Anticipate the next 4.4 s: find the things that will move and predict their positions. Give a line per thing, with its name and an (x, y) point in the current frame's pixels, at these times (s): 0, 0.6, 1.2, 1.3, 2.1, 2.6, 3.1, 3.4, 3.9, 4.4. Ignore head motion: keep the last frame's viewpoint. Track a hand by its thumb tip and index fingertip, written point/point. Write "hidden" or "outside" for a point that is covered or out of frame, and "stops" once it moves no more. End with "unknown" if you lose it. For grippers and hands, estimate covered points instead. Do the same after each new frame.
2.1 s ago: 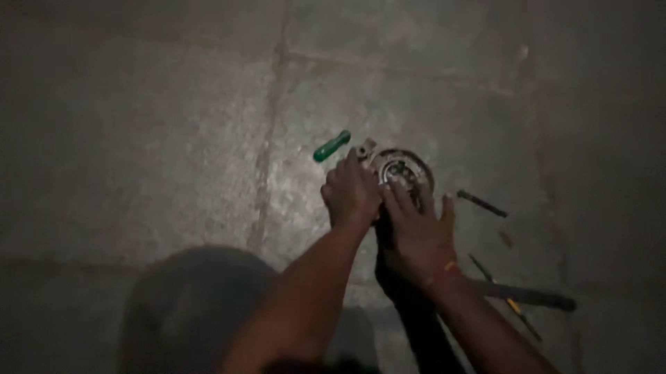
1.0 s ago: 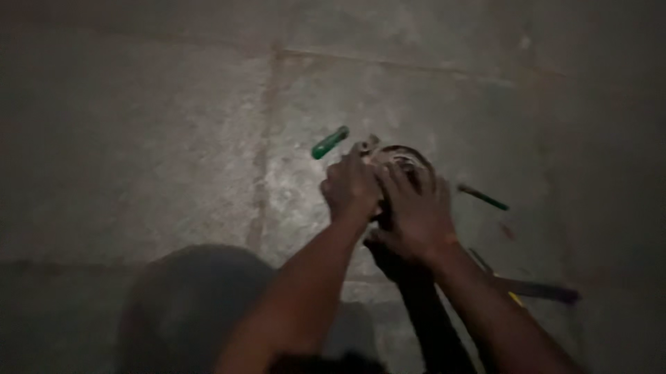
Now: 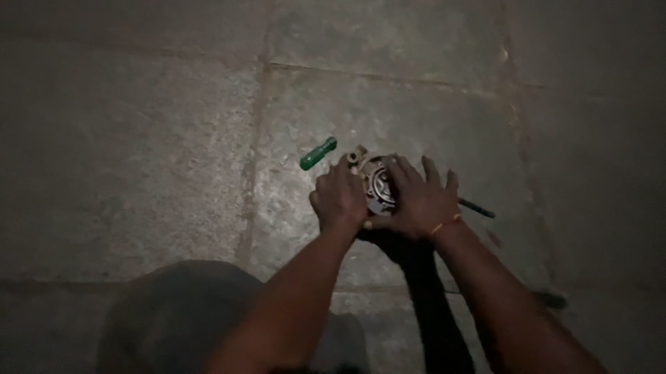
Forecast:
left hand: (355, 175)/(347, 158) (357, 171)/(350, 157) (364, 176)/(360, 173) (378, 177)/(362, 166) (372, 176)/(364, 166) (371, 173)/(362, 164) (369, 171)/(361, 162) (372, 173)/(365, 163) (367, 175)/(361, 167) (374, 169)/(363, 162)
right hand: (360, 232)/(388, 160) (363, 239)/(386, 163) (373, 224)/(407, 171) (373, 218)/(407, 167) (379, 222)/(411, 171) (383, 245)/(416, 186) (378, 249)/(414, 191) (372, 257)/(406, 199) (356, 254)/(394, 192) (356, 254)/(390, 191)

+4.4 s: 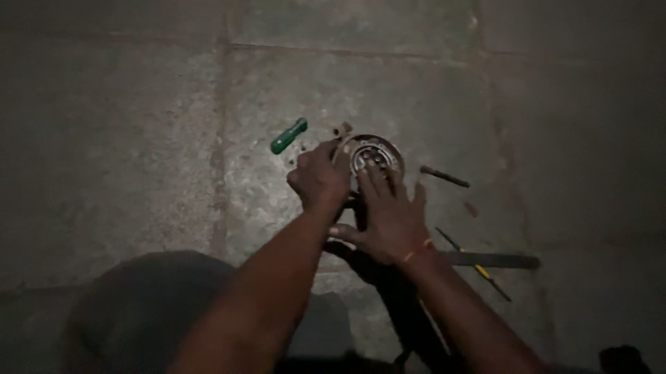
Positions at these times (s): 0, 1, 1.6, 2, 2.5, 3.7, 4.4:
dark metal rod: (444, 177) (444, 177) (444, 175) (441, 173) (416, 159) (389, 166) (376, 163)
left hand: (346, 147)/(335, 141) (346, 151)/(338, 146) (349, 150)/(337, 141) (344, 154)/(336, 143) (353, 159)/(337, 143) (356, 166)/(340, 148) (345, 158)/(336, 140)
right hand: (334, 236)/(364, 169) (368, 199)/(372, 191) (455, 178)/(461, 173) (451, 188)/(459, 184) (425, 152)/(426, 151) (384, 165)/(394, 162) (375, 163)/(377, 157)

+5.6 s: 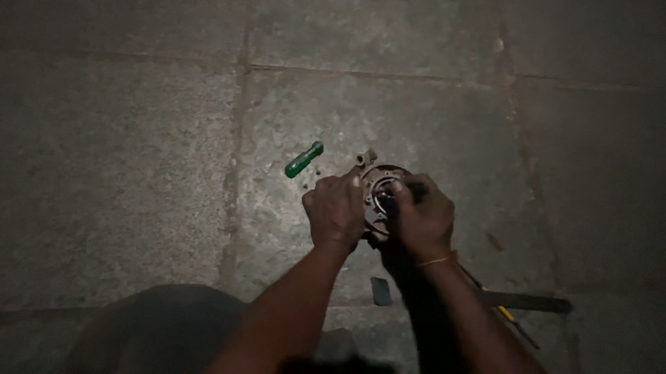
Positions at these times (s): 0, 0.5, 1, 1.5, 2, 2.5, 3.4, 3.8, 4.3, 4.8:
round metal housing with bearing: (387, 197) (389, 199) (393, 198) (393, 208) (393, 210) (395, 209) (394, 210) (388, 197) stops
dark metal rod: (393, 190) (412, 182) (429, 175) (451, 197) (425, 206) (431, 218) (433, 214) (431, 206) (420, 215) (422, 212)
left hand: (356, 181)/(359, 170) (357, 176)/(357, 173) (358, 185)/(358, 180) (401, 220)/(386, 159) (409, 255)/(388, 169) (406, 255)/(390, 165) (406, 254)/(389, 166) (394, 248)/(382, 166) (388, 242)/(384, 166) (385, 242)/(382, 170)
right hand: (401, 184)/(407, 182) (415, 170)/(418, 173) (443, 171)/(442, 173) (465, 197)/(461, 197) (429, 205)/(433, 203) (440, 215)/(442, 216) (445, 213)/(446, 213) (441, 209)/(436, 204) (424, 214)/(431, 213) (425, 214)/(431, 209)

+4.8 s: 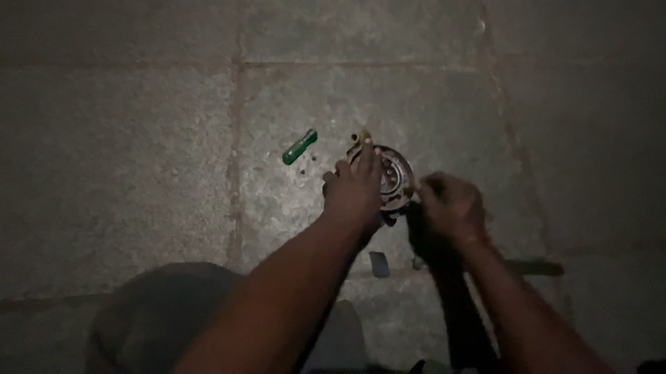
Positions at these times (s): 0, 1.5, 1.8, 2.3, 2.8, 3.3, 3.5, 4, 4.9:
dark metal rod: (415, 189) (418, 198) (436, 183) (418, 177) (419, 191) (416, 177) (414, 172) (417, 183) (415, 195)
left hand: (383, 221)/(374, 153) (376, 200)/(383, 148) (376, 212)/(383, 151) (381, 225)/(381, 154) (381, 217)/(380, 154) (379, 222)/(378, 157) (379, 213)/(379, 154) (376, 220)/(381, 156) (375, 203)/(380, 153)
right hand: (418, 191)/(424, 187) (420, 195)/(419, 197) (444, 185)/(443, 178) (425, 183)/(419, 171) (422, 192)/(415, 181) (428, 192)/(416, 177) (426, 190)/(415, 174) (425, 191)/(419, 181) (425, 196)/(423, 186)

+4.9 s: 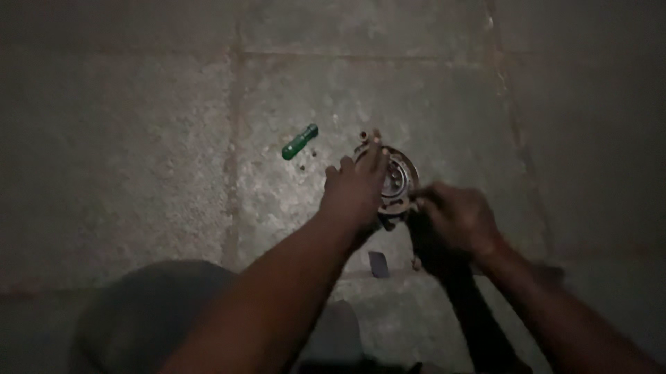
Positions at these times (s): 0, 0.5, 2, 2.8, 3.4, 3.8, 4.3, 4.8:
dark metal rod: (415, 194) (423, 187) (423, 190) (425, 179) (426, 171) (428, 178) (421, 176) (412, 192)
left hand: (375, 201)/(381, 150) (377, 202)/(387, 140) (382, 224)/(380, 151) (382, 221)/(381, 153) (383, 231)/(362, 158) (388, 232)/(391, 146) (402, 227)/(380, 147) (407, 215)/(378, 147)
right hand: (426, 195)/(424, 186) (429, 188)/(433, 192) (425, 190)/(421, 197) (412, 195)/(427, 191) (435, 170)/(437, 174) (436, 170)/(444, 177) (433, 170)/(434, 179) (410, 187)/(419, 192)

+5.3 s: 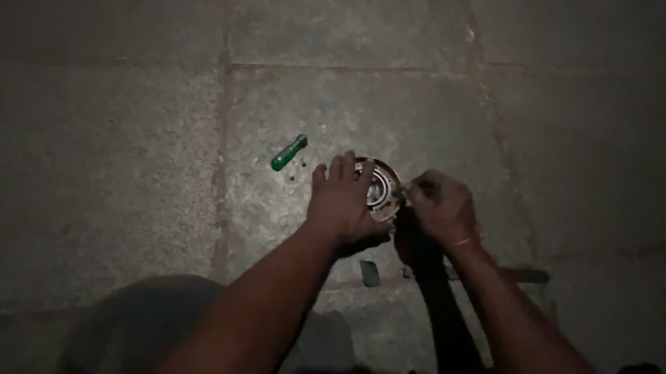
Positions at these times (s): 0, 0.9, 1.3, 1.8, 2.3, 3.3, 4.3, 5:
dark metal rod: (407, 190) (399, 204) (402, 202) (407, 192) (403, 196) (425, 185) (412, 186) (410, 200)
right hand: (408, 186)/(415, 185) (399, 199)/(411, 197) (405, 199)/(413, 198) (406, 192)/(411, 193) (402, 195)/(413, 193) (433, 189)/(436, 190) (420, 189)/(427, 188) (418, 197)/(424, 200)

